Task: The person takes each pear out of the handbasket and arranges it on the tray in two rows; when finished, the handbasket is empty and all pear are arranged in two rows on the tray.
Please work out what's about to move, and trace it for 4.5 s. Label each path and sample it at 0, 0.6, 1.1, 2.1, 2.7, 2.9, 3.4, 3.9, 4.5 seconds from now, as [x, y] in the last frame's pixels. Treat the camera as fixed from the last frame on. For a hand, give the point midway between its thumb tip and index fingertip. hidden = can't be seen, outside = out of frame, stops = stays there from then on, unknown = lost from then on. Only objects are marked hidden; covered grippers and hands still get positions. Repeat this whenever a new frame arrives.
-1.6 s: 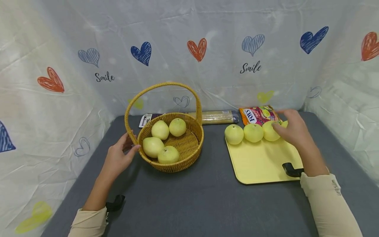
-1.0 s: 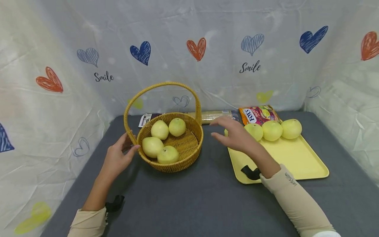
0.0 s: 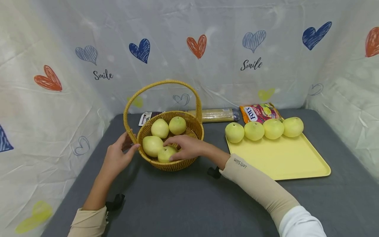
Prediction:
pale yellow-green pear: [168, 155] [168, 154] [169, 153] [181, 144] [203, 144] [211, 143] [227, 145] [237, 143] [238, 146]
right hand: [165, 154] [165, 154] [166, 151] [181, 140] [203, 140] [211, 140] [228, 141] [237, 138] [238, 141]

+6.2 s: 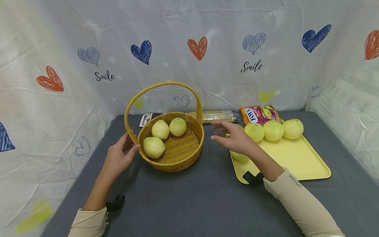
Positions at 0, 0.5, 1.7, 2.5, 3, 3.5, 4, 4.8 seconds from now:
pale yellow-green pear: [178, 126] [178, 126] [177, 128] [177, 126] [177, 126] [178, 130] [183, 132] [201, 137]
right hand: [210, 131] [180, 128] [175, 126] [174, 124] [173, 124] [176, 129] [182, 130] [199, 135]

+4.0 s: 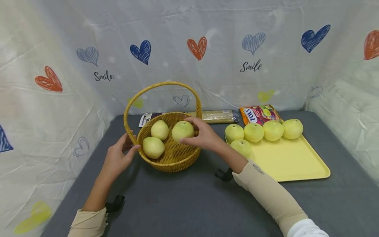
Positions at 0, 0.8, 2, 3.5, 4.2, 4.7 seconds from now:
pale yellow-green pear: [183, 132] [201, 137] [242, 134] [263, 149] stops
right hand: [181, 130] [199, 135] [241, 131] [261, 147] [261, 146] [259, 143]

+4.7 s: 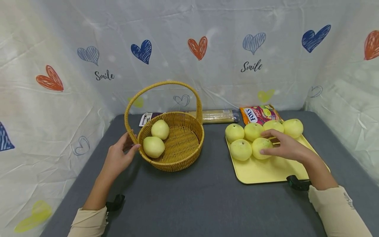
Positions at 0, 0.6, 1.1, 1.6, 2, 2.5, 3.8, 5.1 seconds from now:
right hand: [260, 143] [243, 136] [210, 132] [186, 133] [175, 130] [167, 129] [157, 130] [157, 133]

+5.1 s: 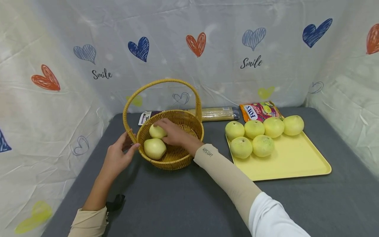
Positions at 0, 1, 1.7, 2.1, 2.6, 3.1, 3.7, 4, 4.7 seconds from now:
pale yellow-green pear: [158, 130] [168, 130] [165, 132] [165, 132] [169, 131] [172, 132] [188, 136] [198, 135] [230, 131]
right hand: [156, 132] [162, 129] [161, 130] [161, 130] [164, 129] [168, 130] [184, 134] [195, 133] [228, 127]

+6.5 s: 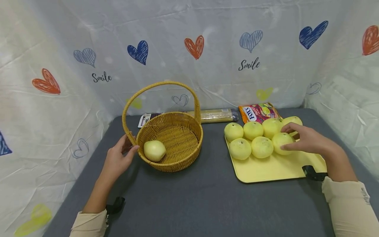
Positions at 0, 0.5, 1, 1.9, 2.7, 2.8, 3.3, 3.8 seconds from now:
right hand: [279, 140] [279, 142] [279, 141] [275, 135] [222, 133] [213, 133] [170, 145] [150, 147]

